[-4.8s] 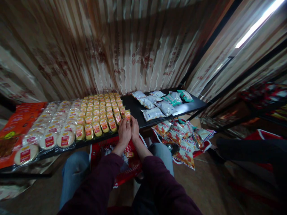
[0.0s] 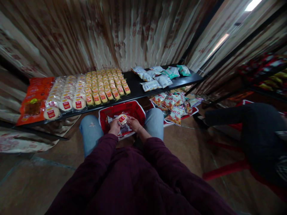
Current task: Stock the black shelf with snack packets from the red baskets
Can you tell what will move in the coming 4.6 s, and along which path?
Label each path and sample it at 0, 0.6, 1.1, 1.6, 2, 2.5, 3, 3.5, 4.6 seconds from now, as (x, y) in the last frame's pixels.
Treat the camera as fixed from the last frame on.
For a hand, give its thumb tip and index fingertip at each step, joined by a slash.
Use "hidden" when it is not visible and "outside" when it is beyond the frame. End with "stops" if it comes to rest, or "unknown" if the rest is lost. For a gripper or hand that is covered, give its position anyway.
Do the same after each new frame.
round white cake packet with red label: (122, 119) (124, 119) (123, 121) (123, 120) (125, 118) (122, 117) (121, 117) (126, 117) (128, 113)
left hand: (121, 120)/(119, 117) (121, 118)/(121, 117) (120, 116)/(119, 117) (119, 115)/(118, 117) (121, 118)/(119, 117) (122, 115)/(123, 117) (119, 115)/(121, 116) (124, 115)/(123, 115) (124, 114)/(124, 111)
right hand: (127, 119)/(128, 117) (127, 117)/(128, 116) (126, 121)/(126, 116) (125, 120)/(125, 119) (126, 118)/(127, 116) (127, 117)/(125, 116) (127, 117)/(125, 117) (126, 118)/(126, 116) (131, 112)/(132, 111)

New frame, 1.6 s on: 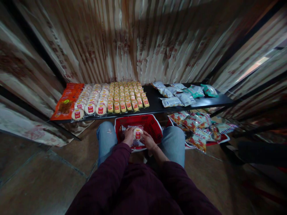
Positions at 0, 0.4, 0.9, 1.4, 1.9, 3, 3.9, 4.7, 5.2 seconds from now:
round white cake packet with red label: (138, 133) (140, 131) (138, 130) (136, 129) (141, 131) (144, 126) (99, 114) (91, 110) (92, 108)
left hand: (134, 127)/(133, 129) (136, 130)/(135, 129) (138, 128)/(138, 130) (135, 127)/(136, 128) (139, 128)/(138, 127) (140, 127)/(140, 123) (94, 116)/(92, 111) (94, 114)/(90, 108) (95, 113)/(91, 108)
right hand: (140, 134)/(140, 132) (142, 132)/(142, 129) (143, 131)/(140, 129) (143, 130)/(140, 131) (142, 132)/(141, 130) (148, 127)/(148, 126) (103, 116)/(105, 111) (97, 112)/(95, 109) (99, 116)/(97, 111)

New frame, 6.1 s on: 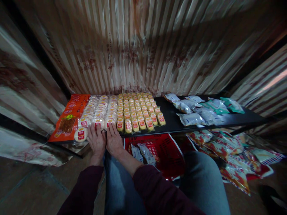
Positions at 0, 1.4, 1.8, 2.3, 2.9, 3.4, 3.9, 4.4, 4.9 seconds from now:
round white cake packet with red label: (81, 135) (81, 135) (81, 136) (80, 136) (84, 127) (85, 127) (85, 126) (84, 126) (86, 124)
left hand: (103, 131)/(98, 124) (100, 134)/(98, 126) (93, 138)/(85, 133) (88, 138)/(76, 134) (94, 129)/(85, 124) (93, 131)/(84, 125) (99, 131)/(90, 125) (101, 130)/(91, 123) (102, 128)/(93, 122)
right hand: (107, 136)/(108, 127) (106, 138)/(100, 129) (106, 139)/(100, 130) (107, 139)/(100, 130) (107, 140)/(100, 130) (106, 142)/(100, 132) (111, 143)/(104, 134) (108, 140)/(105, 131) (106, 138)/(105, 129)

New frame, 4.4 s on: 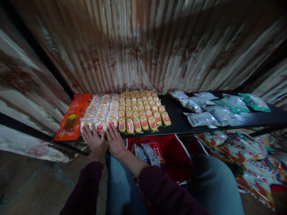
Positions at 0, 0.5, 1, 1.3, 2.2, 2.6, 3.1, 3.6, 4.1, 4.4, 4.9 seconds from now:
small yellow cake packet: hidden hidden hidden hidden hidden hidden hidden (158, 153) (153, 155) (152, 155) (151, 157)
left hand: (102, 130)/(93, 124) (103, 129)/(95, 122) (102, 128)/(94, 121) (101, 129)/(93, 121) (147, 158)/(150, 153) (156, 169)/(159, 170) (153, 171)/(155, 170) (154, 165)/(152, 163) (152, 162)/(151, 157) (152, 160)/(150, 154) (153, 163)/(152, 159)
right hand: (109, 141)/(106, 131) (108, 139)/(107, 129) (109, 138)/(107, 128) (109, 140)/(106, 128) (151, 156)/(149, 149) (158, 159)/(159, 159) (156, 162)/(157, 160) (158, 154)/(158, 155) (153, 157)/(152, 156) (153, 161)/(151, 155) (154, 166)/(152, 157)

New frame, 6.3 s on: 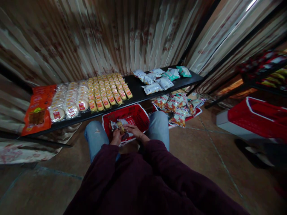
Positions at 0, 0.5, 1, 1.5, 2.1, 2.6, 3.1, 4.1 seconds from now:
small yellow cake packet: (121, 127) (125, 125) (129, 119) (132, 107) (127, 94) (125, 94) stops
left hand: (121, 129)/(121, 127) (124, 127)/(123, 126) (128, 125)/(129, 123) (131, 114)/(132, 111) (126, 102)/(127, 96) stops

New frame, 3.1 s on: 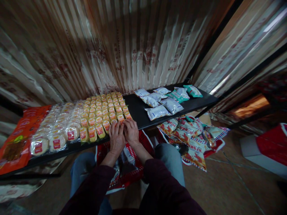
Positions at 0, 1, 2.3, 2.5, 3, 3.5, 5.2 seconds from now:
left hand: (122, 132)/(123, 124) (122, 132)/(124, 122) (125, 133)/(124, 123) (125, 135)/(125, 126) (124, 131)/(125, 123) (124, 134)/(124, 125) (123, 177)/(123, 178)
right hand: (125, 126)/(122, 122) (126, 121)/(126, 114) (133, 136)/(133, 127) (132, 139)/(132, 131) (129, 124)/(128, 117) (129, 134)/(128, 124) (124, 180)/(125, 176)

